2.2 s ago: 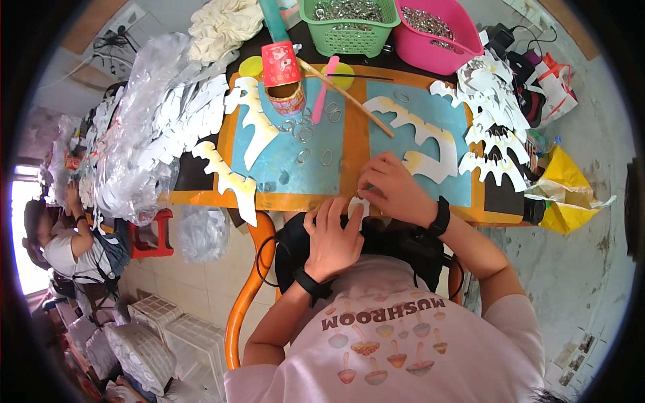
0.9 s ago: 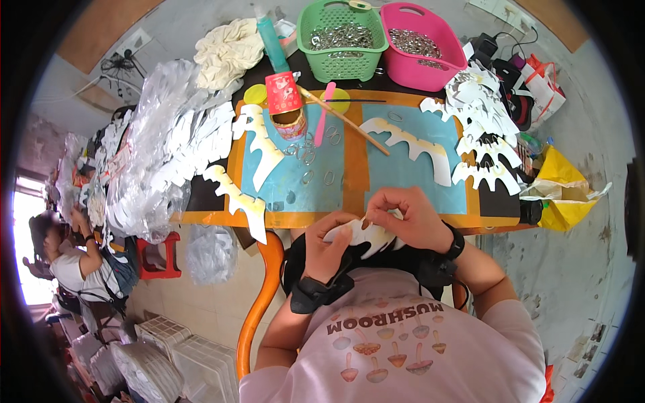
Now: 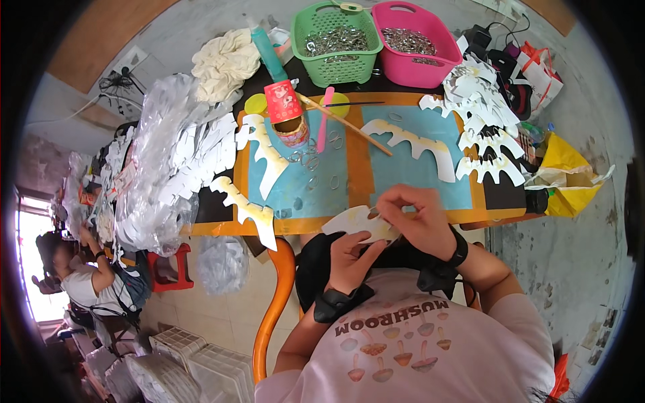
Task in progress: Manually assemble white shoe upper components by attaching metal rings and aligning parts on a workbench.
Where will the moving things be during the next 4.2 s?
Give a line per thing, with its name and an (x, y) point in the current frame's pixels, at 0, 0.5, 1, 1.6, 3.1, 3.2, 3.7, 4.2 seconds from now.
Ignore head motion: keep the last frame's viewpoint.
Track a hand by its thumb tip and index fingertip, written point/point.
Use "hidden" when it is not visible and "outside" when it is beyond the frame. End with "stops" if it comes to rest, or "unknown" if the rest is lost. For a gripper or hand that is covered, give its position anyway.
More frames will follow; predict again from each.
white scalloped shoe upper piece: (375, 227) (360, 217) (339, 223) (337, 226) (342, 230) (343, 227) (396, 216) (357, 219)
metal ring: (373, 214) (350, 211) (334, 209) (333, 212) (339, 216) (343, 208) (393, 199) (337, 213)
metal ring: (336, 182) (336, 182) (336, 179) (349, 219) (341, 222) (344, 220) (405, 215) hidden
left hand: (381, 248)/(375, 232) (348, 224)/(351, 217) (331, 234)/(329, 236) (328, 237)/(324, 241) (338, 229)/(319, 222) (342, 228)/(321, 221) (362, 211)/(354, 194) (328, 239)/(326, 229)
right hand: (384, 206)/(381, 208) (371, 164)/(368, 155) (340, 188)/(342, 180) (352, 218)/(346, 214) (351, 226)/(352, 220) (352, 226)/(353, 220) (410, 216)/(410, 210) (366, 218)/(359, 209)

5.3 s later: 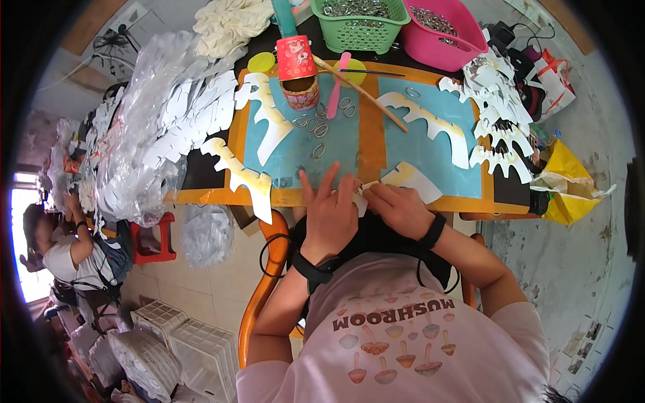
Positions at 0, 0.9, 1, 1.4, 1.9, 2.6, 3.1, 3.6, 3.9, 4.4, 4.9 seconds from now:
left hand: (343, 202)/(353, 180) (349, 208)/(360, 188) (350, 203)/(358, 184) (352, 194)/(361, 177) (349, 208)/(354, 191) (353, 211)/(357, 202) (345, 202)/(352, 190) (350, 210)/(355, 204) (351, 222)/(352, 204) (359, 226)/(355, 203) (362, 229)/(356, 203)
right hand: (377, 208)/(366, 193) (382, 219)/(369, 199) (382, 218)/(368, 198) (380, 202)/(376, 186) (385, 215)/(367, 195) (387, 213)/(365, 194) (388, 214)/(365, 194) (388, 215)/(364, 194) (388, 216)/(363, 197) (385, 199)/(373, 182) (385, 194)/(376, 179)

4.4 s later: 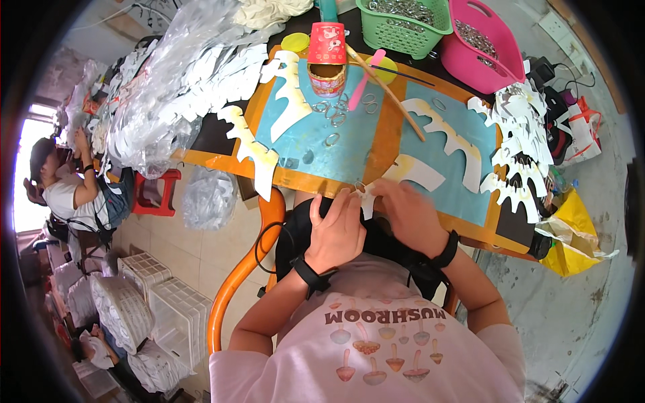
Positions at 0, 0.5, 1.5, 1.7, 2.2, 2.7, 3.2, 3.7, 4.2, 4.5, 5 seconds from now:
left hand: (356, 223)/(358, 200) (358, 228)/(359, 200) (358, 205)/(363, 192) (357, 206)/(362, 194) (357, 218)/(360, 200) (351, 211)/(357, 192) (359, 206)/(364, 194) (354, 213)/(358, 197) (355, 224)/(354, 207) (355, 225)/(353, 197) (357, 230)/(356, 199)
right hand: (388, 203)/(380, 183) (389, 198)/(383, 181) (376, 210)/(370, 198) (374, 209)/(370, 197) (370, 224)/(367, 198) (374, 222)/(371, 192) (377, 216)/(376, 190) (384, 218)/(366, 196) stops

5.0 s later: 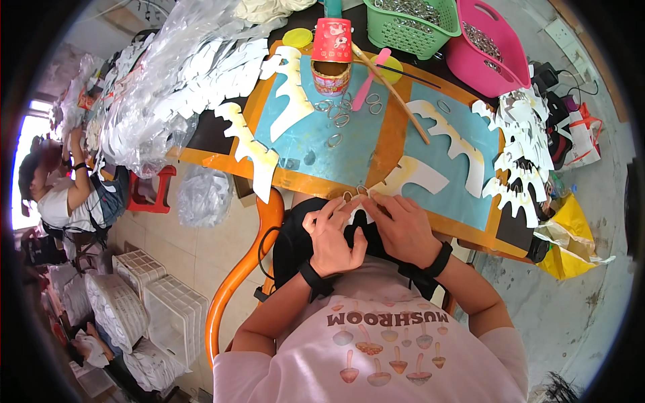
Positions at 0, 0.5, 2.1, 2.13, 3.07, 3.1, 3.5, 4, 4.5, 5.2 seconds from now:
white scalloped shoe upper piece: (376, 190) (375, 191) (375, 190) (375, 190) (376, 191) (376, 191) (373, 202) (381, 203) (385, 200) (376, 222)
metal ring: (347, 195) (347, 196) (348, 196) (348, 195) hidden hidden hidden (354, 194) (360, 180) (349, 197)
metal ring: (362, 190) (362, 191) (364, 192) (364, 191) (363, 190) (362, 190) (367, 191) (373, 192) (383, 188) (377, 208)
left hand: (358, 233)/(357, 202) (355, 230)/(354, 200) (353, 226)/(358, 207) (353, 227)/(358, 207) (358, 226)/(360, 205) (359, 225)/(360, 205) (356, 229)/(362, 203) (356, 228)/(364, 203) (369, 191)/(364, 179) (356, 207)/(355, 191)
right hand: (382, 224)/(365, 196) (382, 224)/(366, 195) (392, 216)/(376, 204) (393, 217)/(376, 204) (388, 227)/(371, 203) (388, 224)/(372, 201) (365, 192)/(366, 184) (377, 200)/(378, 187) (386, 201)/(389, 189) (387, 199)/(384, 205)

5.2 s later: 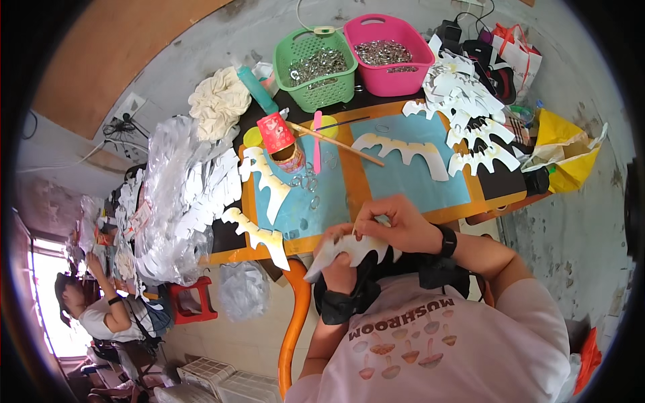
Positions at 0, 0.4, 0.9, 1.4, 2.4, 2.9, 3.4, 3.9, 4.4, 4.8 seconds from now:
white scalloped shoe upper piece: (365, 245) (362, 239) (365, 236) (360, 228) (341, 238) stops
metal ring: (337, 237) (337, 226) (339, 218) (342, 208) (324, 221) stops
metal ring: (358, 235) (358, 230) (359, 225) (359, 217) (336, 227) stops
metal ring: (383, 126) (383, 126) (383, 126) (383, 126) (382, 127) (390, 187) (363, 235) (359, 234) (352, 233) (352, 235)
left hand: (347, 242)/(342, 231) (346, 241)/(346, 232) (354, 238)/(358, 245) (368, 243)/(363, 234) (347, 253)/(343, 247) (354, 253)/(352, 247) (348, 253)/(341, 247) (346, 253)/(340, 242) (348, 251)/(336, 241) (339, 245)/(338, 240)
right hand: (360, 224)/(362, 230) (359, 221)/(361, 231) (360, 218)/(363, 230) (363, 211)/(361, 220) (386, 129)/(385, 124) (397, 185)/(387, 179) (369, 229)/(364, 227) (362, 229)/(358, 228) (354, 230)/(352, 229) (353, 230)/(352, 228)

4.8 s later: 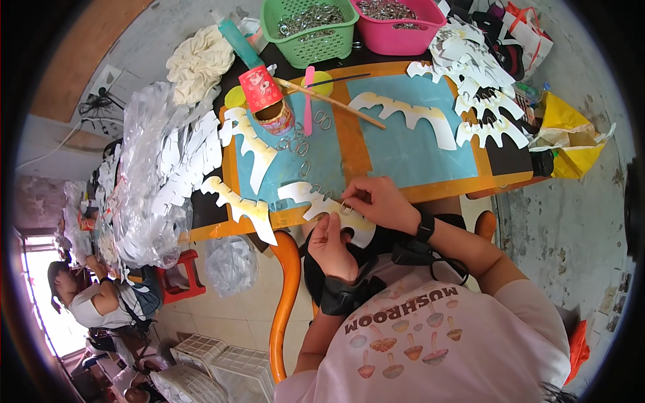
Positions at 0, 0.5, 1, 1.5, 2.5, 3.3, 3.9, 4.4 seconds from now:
white scalloped shoe upper piece: (332, 208) (331, 208) (328, 210) (337, 204) (353, 206) (345, 208) (346, 206) (348, 201)
metal ring: (314, 188) (315, 189) (311, 191) (319, 191) (315, 207) stops
metal ring: (347, 207) (344, 207) (339, 207) (351, 198) hidden (341, 195) stops
left hand: (332, 217)/(331, 211) (331, 215)/(331, 212) (335, 215)/(331, 215) (346, 209)/(338, 208) (347, 220)/(348, 194) (348, 223)/(352, 199) (358, 227)/(354, 202) (359, 223)/(351, 201)
right hand: (348, 200)/(347, 198) (347, 200)/(347, 197) (351, 201)/(350, 194) (355, 205)/(357, 199) (362, 209)/(359, 201) (376, 214)/(365, 205) (381, 210)/(355, 200) (380, 200)/(361, 184)

